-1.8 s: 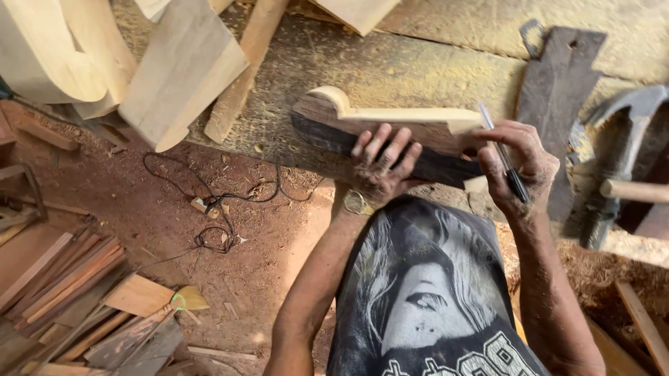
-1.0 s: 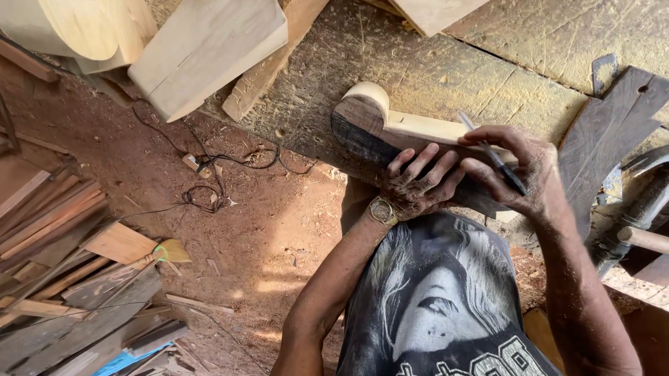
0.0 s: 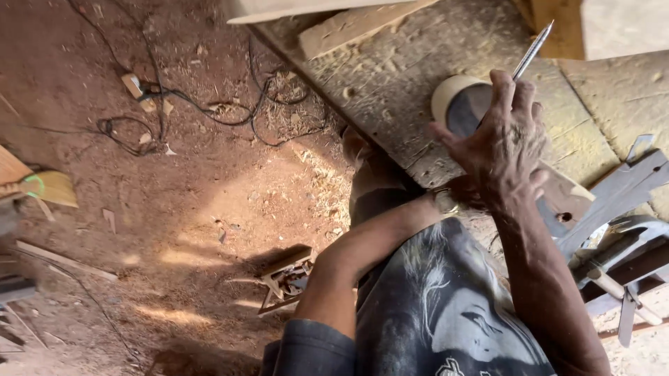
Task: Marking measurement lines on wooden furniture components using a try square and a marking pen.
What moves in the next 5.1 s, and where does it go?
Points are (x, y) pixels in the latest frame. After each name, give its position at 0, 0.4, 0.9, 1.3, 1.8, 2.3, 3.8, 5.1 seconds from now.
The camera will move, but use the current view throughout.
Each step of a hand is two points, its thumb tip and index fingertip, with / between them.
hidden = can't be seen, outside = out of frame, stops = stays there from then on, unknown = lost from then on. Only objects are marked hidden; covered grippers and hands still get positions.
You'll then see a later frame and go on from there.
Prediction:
black and silver marking pen: (531, 54) (558, 64) (572, 137) (559, 153) (543, 144) (541, 153) (578, 140) outside
two-tone brown and black wooden template: (512, 167) (540, 167) (486, 157) (481, 164) (474, 179) (472, 183) (486, 163) (498, 164)
pale scroll-ended wooden furniture leg: (447, 96) (478, 107) (492, 141) (489, 136) (473, 145) (485, 153) (489, 136) (511, 142)
left hand: (509, 222)/(534, 205) (540, 189)/(551, 170) (502, 184)/(502, 181) (501, 202)/(515, 183) (492, 220)/(505, 205) (488, 219)/(498, 205) (519, 204)/(515, 191) (522, 190)/(533, 180)
right hand: (443, 130)/(498, 76) (476, 122)/(517, 93) (522, 144)/(567, 122) (541, 142)/(542, 132) (531, 132)/(527, 122) (528, 140)/(528, 132) (549, 126)/(549, 124) (621, 193)/(615, 188)

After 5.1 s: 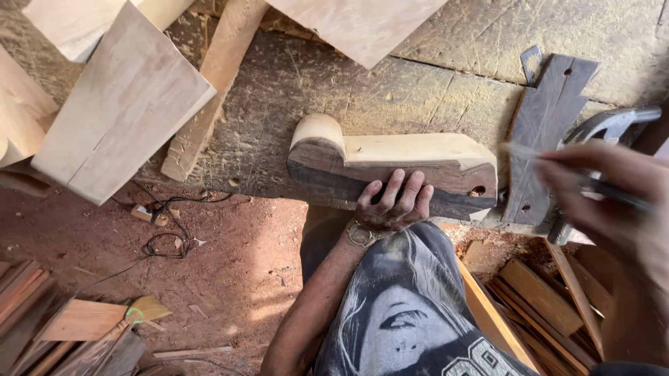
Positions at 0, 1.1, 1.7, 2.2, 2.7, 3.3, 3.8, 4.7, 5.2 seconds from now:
black and silver marking pen: (575, 178) (537, 218) (505, 221) (506, 209) (513, 203) (514, 243) (559, 272) (477, 234) (511, 208)
two-tone brown and black wooden template: (389, 182) (379, 175) (376, 160) (372, 161) (373, 158) (372, 156) (369, 159) (238, 167) (248, 148)
pale scroll-ended wooden furniture leg: (397, 148) (375, 132) (368, 120) stops
left hand: (428, 193)/(427, 184) (416, 209)/(421, 187) (402, 208)/(419, 177) (396, 207)/(420, 177) (397, 206)/(419, 176) (394, 205)/(419, 175) (381, 198)/(415, 173) (252, 198)/(276, 176) (250, 170)/(265, 149)
right hand: (507, 171)/(502, 165) (526, 201)/(535, 197) (507, 200)/(514, 186) (497, 194)/(495, 183) (502, 191)/(502, 178) (501, 231)/(499, 220) (586, 263)/(543, 239) (460, 225)/(475, 220) (491, 205)/(542, 217)

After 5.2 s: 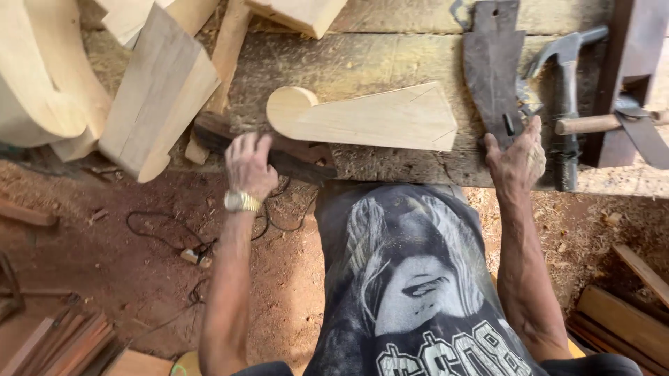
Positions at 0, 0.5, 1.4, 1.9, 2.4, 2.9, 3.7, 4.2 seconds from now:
black and silver marking pen: (508, 125) (536, 81) (518, 160) (504, 220) (553, 213) (456, 175) (484, 175) (471, 178)
two-tone brown and black wooden template: (266, 149) (285, 175) stops
black metal try square: hidden hidden hidden (513, 176) (248, 117) (406, 150) (440, 150) (432, 148)
left hand: (266, 160)/(271, 134) (374, 179)/(351, 170) (395, 160)/(389, 143) (445, 217)/(438, 208) (315, 173)/(309, 168) (418, 191)/(401, 188) (430, 122)/(401, 98) (414, 103)/(379, 78)
right hand: (490, 132)/(540, 118) (524, 92)/(545, 97) unknown

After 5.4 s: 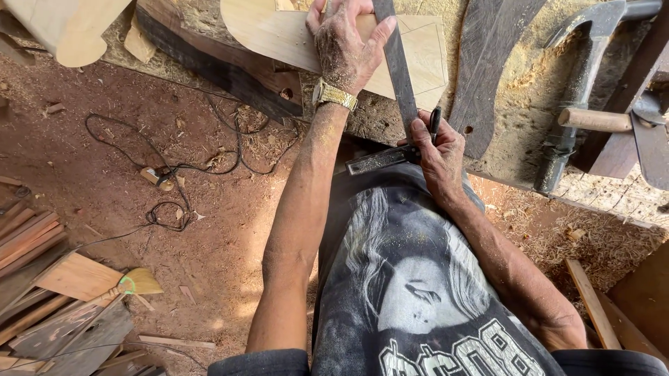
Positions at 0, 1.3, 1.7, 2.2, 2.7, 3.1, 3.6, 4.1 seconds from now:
black and silver marking pen: (434, 124) (433, 124) (433, 124) (432, 124) (432, 126) (431, 125) (449, 126) (444, 61)
left hand: (397, 19)/(373, 11) (397, 18)/(373, 12) (395, 17)/outside (396, 20)/(381, 8) (402, 48)/(383, 10) (398, 97)/(381, 2) (395, 100)/(369, 3) (395, 96)/(373, 10)
right hand: (417, 123)/(412, 116) (416, 123)/(410, 116) (415, 122)/(409, 115) (416, 123)/(409, 115) (416, 124)/(410, 117) (414, 123)/(407, 115) (431, 129)/(432, 122) (432, 38)/(425, 33)

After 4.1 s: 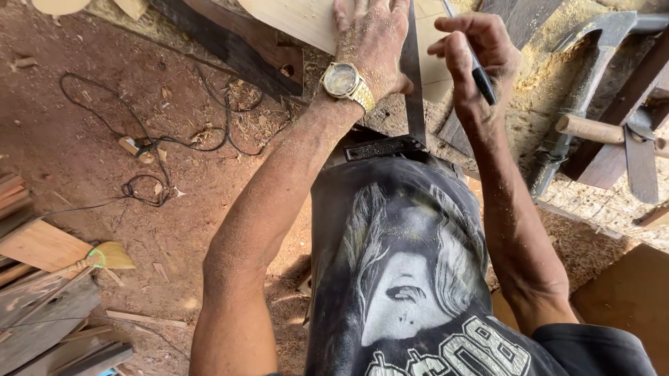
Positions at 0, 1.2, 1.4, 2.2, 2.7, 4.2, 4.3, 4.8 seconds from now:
black and silver marking pen: (471, 59) (452, 46) (452, 37) (514, 160) (434, 138) (481, 235) (492, 225) (506, 220)
pale scroll-ended wooden furniture leg: (340, 23) (340, 23) (340, 23) (340, 23) (340, 23) (361, 22) (367, 11) outside
black metal try square: (413, 86) (414, 86) (413, 87) (412, 87) (414, 81) (491, 202) (510, 174) (546, 168)
left hand: (409, 88)/outside (405, 86)/outside (407, 88)/outside (407, 91)/outside (411, 94)/outside (306, 29)/outside (304, 25)/outside (354, 63)/outside
right hand: (464, 31)/(456, 26) (440, 25)/(432, 15) (440, 14)/(431, 8) (491, 125)/(471, 138) (406, 138)/(408, 151) (465, 212)/(474, 219) (462, 203)/(467, 212) (489, 190)/(495, 190)

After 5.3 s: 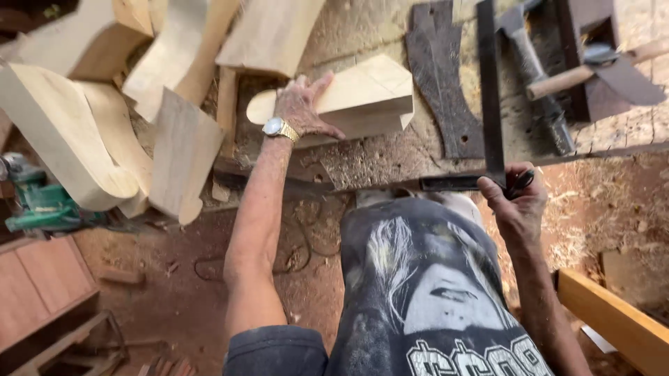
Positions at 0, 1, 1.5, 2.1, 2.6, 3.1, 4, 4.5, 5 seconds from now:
black and silver marking pen: (521, 182) (472, 144) (459, 157) (466, 186) (465, 181) (469, 179) (472, 171) (483, 176) (482, 177)
pale scroll-ended wooden furniture leg: (340, 101) (398, 82) (373, 55) (378, 79) (387, 84) (385, 89) (399, 90) (388, 98) (394, 97)
black metal try square: (491, 120) (439, 82) (417, 86) (415, 118) (408, 113) (412, 116) (407, 106) (420, 120) (418, 122)
left hand: (340, 138)/(328, 69) (380, 147)/(383, 72) (410, 137)/(432, 81) (417, 119)/(432, 93) (420, 139)/(437, 95) (423, 141)/(439, 94) (431, 139)/(442, 97) (429, 133)/(445, 90) (436, 118)/(448, 85)
right hand: (487, 175)/(496, 169) (447, 131)/(452, 137) (433, 147)/(437, 153) (438, 174)/(445, 177) (439, 169)/(442, 171) (442, 168)/(445, 171) (440, 162)/(444, 164) (448, 168)/(453, 172) (451, 170)/(456, 175)

